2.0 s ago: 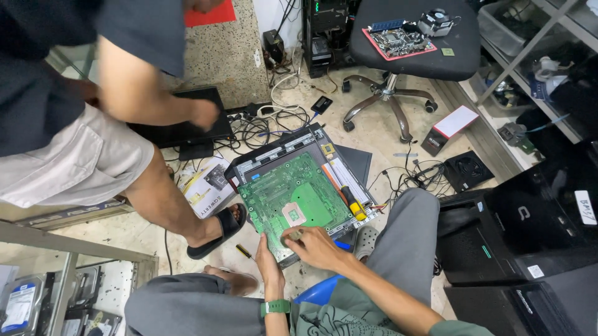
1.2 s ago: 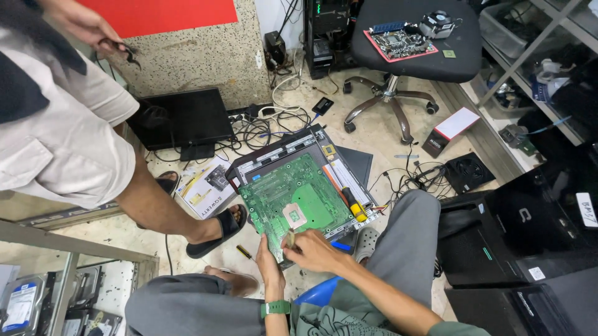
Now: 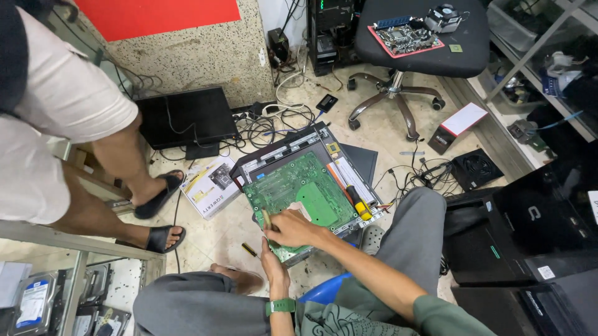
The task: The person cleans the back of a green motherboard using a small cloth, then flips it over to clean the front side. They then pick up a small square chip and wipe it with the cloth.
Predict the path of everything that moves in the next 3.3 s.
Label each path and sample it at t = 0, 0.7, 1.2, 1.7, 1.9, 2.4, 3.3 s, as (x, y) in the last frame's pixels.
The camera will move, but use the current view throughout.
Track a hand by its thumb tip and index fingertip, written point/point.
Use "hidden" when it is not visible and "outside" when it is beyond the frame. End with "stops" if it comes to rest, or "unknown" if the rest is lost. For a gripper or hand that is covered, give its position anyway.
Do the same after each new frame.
small wooden-handled brush: (268, 221) (293, 174) (334, 159) (341, 174) (348, 182) (355, 199) (359, 223)
left hand: (265, 239)/(265, 234) (265, 240)/(264, 242) (264, 240)/(263, 242) (265, 237)/(269, 236) (265, 240)/(269, 237) (265, 234)/(269, 233) (265, 232)/(282, 242)
right hand: (267, 229)/(272, 237) (286, 178)/(289, 188) (329, 163)/(329, 168) (332, 177)/(333, 176) (338, 187)/(340, 185) (343, 206)/(343, 205) (352, 219)/(348, 213)

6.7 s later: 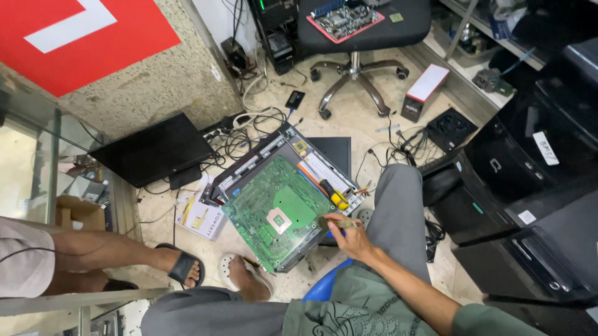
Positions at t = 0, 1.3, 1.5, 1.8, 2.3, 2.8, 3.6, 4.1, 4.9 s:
small wooden-handled brush: (340, 223) (258, 240) (257, 240) (259, 243) (260, 256) (260, 260) (217, 205) (232, 185) (332, 194)
right hand: (331, 219)/(324, 213) (254, 244)/(258, 245) (253, 246)/(261, 251) (253, 249)/(252, 245) (256, 261)/(266, 261) (255, 265)/(265, 263) (215, 209)/(221, 211) (229, 191)/(230, 196) (323, 199)/(319, 195)

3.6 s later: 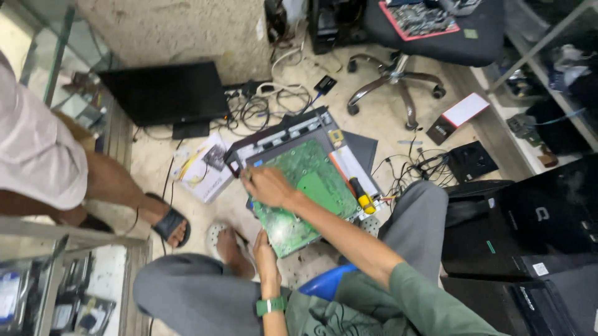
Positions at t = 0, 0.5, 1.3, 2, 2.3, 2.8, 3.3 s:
small wooden-handled brush: (246, 175) (267, 158) (370, 197) (350, 201) (328, 168) (268, 178) (271, 231)
left hand: (263, 234)/(263, 227) (264, 235)/(261, 229) (264, 229)/(262, 227) (262, 230)/(264, 227) (263, 228)/(264, 227) (263, 230)/(263, 227) (270, 241)/(276, 229)
right hand: (243, 178)/(246, 182) (263, 163)/(260, 169) (359, 199)/(354, 194) (340, 206)/(339, 204) (325, 176)/(330, 177) (268, 186)/(271, 186) (264, 234)/(263, 233)

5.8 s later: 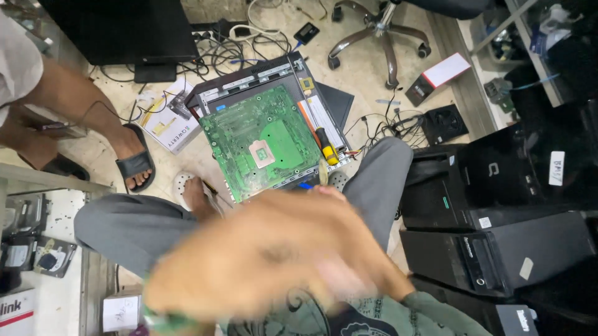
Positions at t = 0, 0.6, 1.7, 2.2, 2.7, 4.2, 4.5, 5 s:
green motherboard: (261, 144) (251, 140) (245, 149) (250, 152) (248, 153) (256, 159) stops
small wooden-handled brush: (323, 175) (297, 106) (322, 163) (307, 158) (328, 142) hidden hidden (324, 128)
left hand: (338, 261)/(374, 276) (222, 154)/(214, 155) (168, 157)/(184, 143) (210, 158)/(194, 144) (208, 160)/(200, 152) (215, 155)/(198, 151) (223, 151)/(211, 144) (226, 152)/(220, 146)
right hand: (320, 190)/(321, 204) (289, 129)/(297, 127) (305, 153)/(320, 160) (300, 150)/(312, 155) (318, 146)/(323, 143) (304, 90)/(305, 82) stops

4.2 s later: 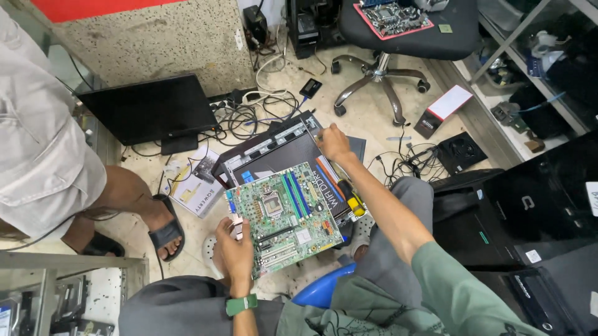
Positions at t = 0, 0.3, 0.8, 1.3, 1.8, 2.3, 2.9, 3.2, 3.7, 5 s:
small square CPU chip: (319, 140) (319, 140) (318, 140) (321, 141) (339, 137) (389, 160) stops
left hand: (245, 221)/(228, 219) (252, 217)/(240, 211) (255, 217)/(249, 212) (229, 228)/(216, 221) (142, 274)/(167, 267) (149, 265)/(158, 279) (178, 249)/(186, 260) (191, 250)/(200, 257) (164, 257)/(172, 269) (135, 271)/(140, 292)
right hand: (318, 144)/(318, 137) (321, 146)/(320, 133) (319, 148)/(317, 134) (319, 145)/(324, 138) (333, 141)/(341, 137) (382, 158)/(389, 158) (384, 162)/(390, 161) (388, 162)/(394, 160) stops

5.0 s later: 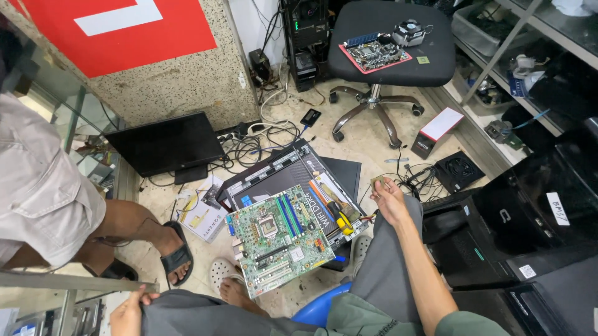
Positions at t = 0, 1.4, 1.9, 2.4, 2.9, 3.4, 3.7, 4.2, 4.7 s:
green motherboard: (279, 240) (279, 240) (279, 240) (279, 240) (279, 240) (282, 238) (280, 239) (288, 235) (297, 231)
small square CPU chip: (377, 183) (448, 174) (428, 171) (448, 176) (397, 167) (361, 183) (360, 185) hidden hidden
left hand: (144, 288)/(148, 307) (154, 272)/(174, 272) (148, 276)/(170, 275) (155, 285)/(174, 281) (167, 284)/(169, 283) (230, 231)/(234, 247) (226, 229)/(229, 239) (234, 221)/(241, 234) (248, 221)/(248, 225)
right hand: (376, 184)/(380, 181) (438, 175)/(442, 184) (421, 173)/(419, 179) (439, 171)/(438, 178) (389, 167)/(389, 168) (358, 175)/(352, 175) (354, 183)/(356, 186) (334, 196)/(343, 196) (341, 200)/(349, 198)

